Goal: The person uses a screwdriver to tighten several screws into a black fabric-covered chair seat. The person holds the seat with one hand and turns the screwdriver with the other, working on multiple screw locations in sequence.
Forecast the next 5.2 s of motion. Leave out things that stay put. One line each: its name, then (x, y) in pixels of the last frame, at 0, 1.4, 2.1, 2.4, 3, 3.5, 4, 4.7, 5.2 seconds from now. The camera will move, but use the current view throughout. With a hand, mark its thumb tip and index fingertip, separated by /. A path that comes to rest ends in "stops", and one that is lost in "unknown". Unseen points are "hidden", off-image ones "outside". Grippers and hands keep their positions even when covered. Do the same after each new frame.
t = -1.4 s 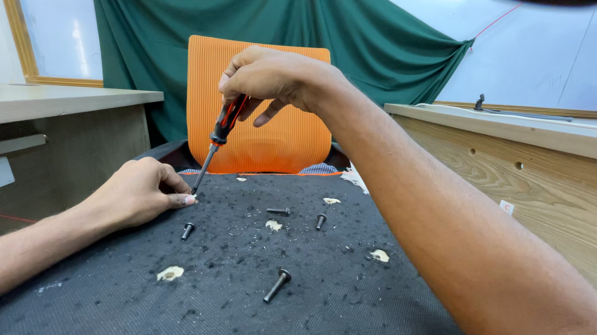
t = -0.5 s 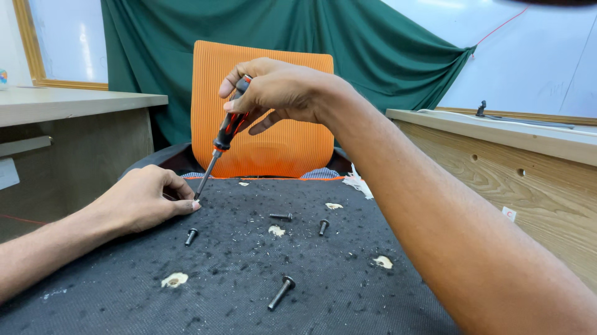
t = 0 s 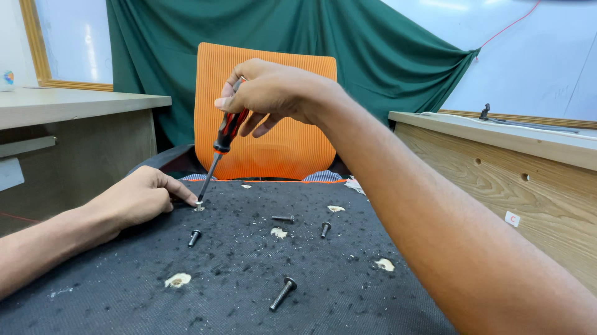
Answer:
left hand: (171, 207)/(195, 207) (205, 194)/(215, 185) (212, 173)/(217, 178) (214, 167)/(226, 170) (208, 177)/(218, 179) stops
right hand: (213, 103)/(226, 104) (222, 88)/(251, 104) (233, 90)/(240, 95) (227, 92)/(249, 98) (222, 96)/(245, 107) (220, 101)/(226, 98) (214, 91)/(223, 97) (217, 89)/(233, 100) (219, 83)/(234, 100)

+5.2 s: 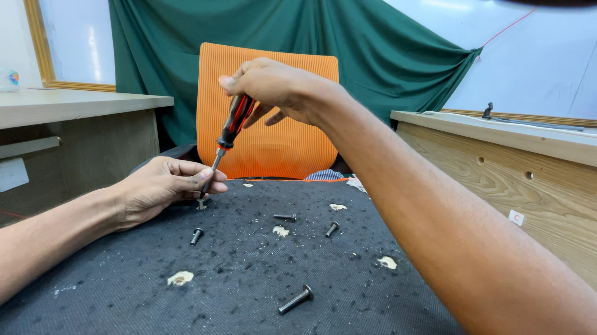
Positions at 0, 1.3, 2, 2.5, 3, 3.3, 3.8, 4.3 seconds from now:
right hand: (222, 80)/(237, 98) (217, 100)/(222, 87) (225, 90)/(243, 90) (232, 96)/(262, 111) (234, 95)/(255, 96) (219, 93)/(223, 86) (225, 85)/(243, 100) (230, 94)/(249, 94)

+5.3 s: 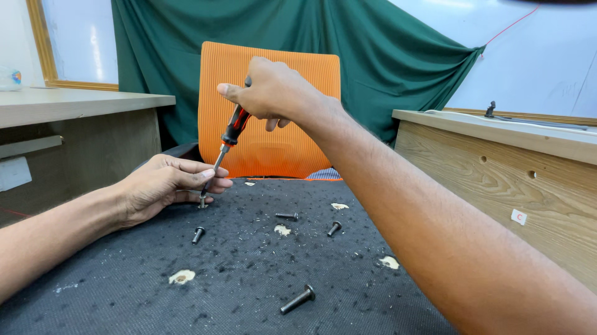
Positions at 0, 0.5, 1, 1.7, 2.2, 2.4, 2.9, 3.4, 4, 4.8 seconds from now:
right hand: (226, 90)/(259, 104) (226, 93)/(256, 106) (238, 97)/(259, 109) (227, 82)/(226, 83) (240, 99)/(243, 92) (238, 93)/(258, 94) (236, 93)/(254, 104) (236, 86)/(254, 93) (235, 89)/(237, 95) (233, 87)/(255, 94)

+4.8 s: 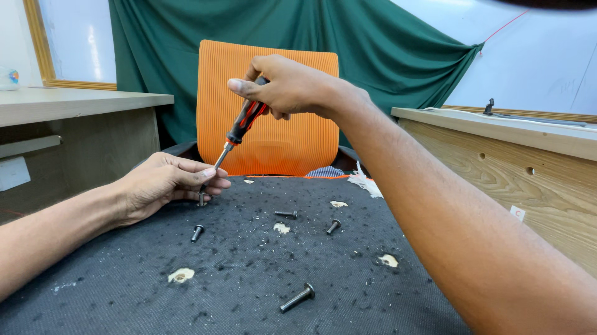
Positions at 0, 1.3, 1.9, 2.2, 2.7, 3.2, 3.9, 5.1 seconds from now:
right hand: (230, 86)/(253, 93) (219, 67)/(220, 83) (217, 80)/(228, 87) (218, 84)/(236, 97) (224, 88)/(234, 87) (222, 92)/(241, 102) (223, 79)/(240, 91) (231, 79)/(259, 102)

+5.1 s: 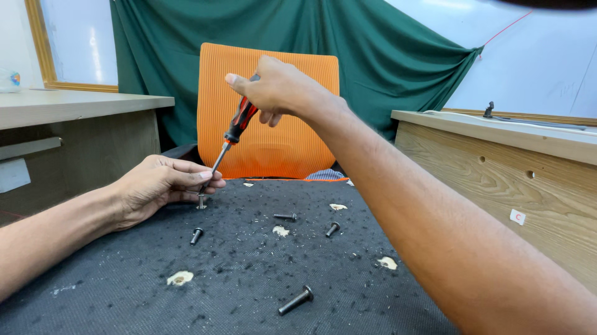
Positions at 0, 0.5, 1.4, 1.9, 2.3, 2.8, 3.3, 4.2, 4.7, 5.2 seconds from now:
red and black screwdriver: (232, 136) (222, 133) (224, 129) (222, 126) (214, 124) stops
right hand: (231, 81)/(259, 104) (219, 78)/(235, 96) (233, 77)/(234, 80) (226, 89)/(222, 96) (219, 99)/(214, 88) (216, 95)/(216, 105) (213, 103)/(217, 102) (218, 96)/(212, 101) (223, 94)/(216, 96) (214, 93)/(218, 100)

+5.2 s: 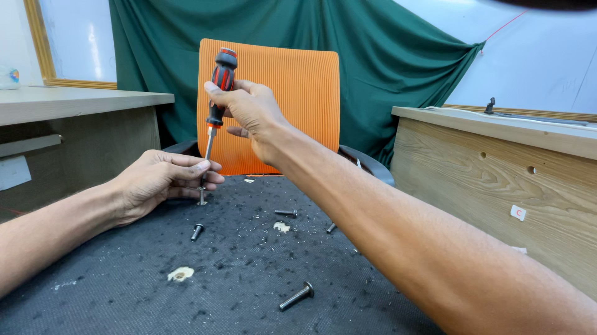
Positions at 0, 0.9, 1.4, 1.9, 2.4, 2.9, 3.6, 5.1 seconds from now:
right hand: (212, 89)/(215, 97) (210, 92)/(218, 94) (216, 96)/(219, 91) (211, 90)/(218, 89) (218, 90)/(218, 98) (219, 96)/(225, 98) (225, 93)/(223, 88) (227, 95)/(223, 87)

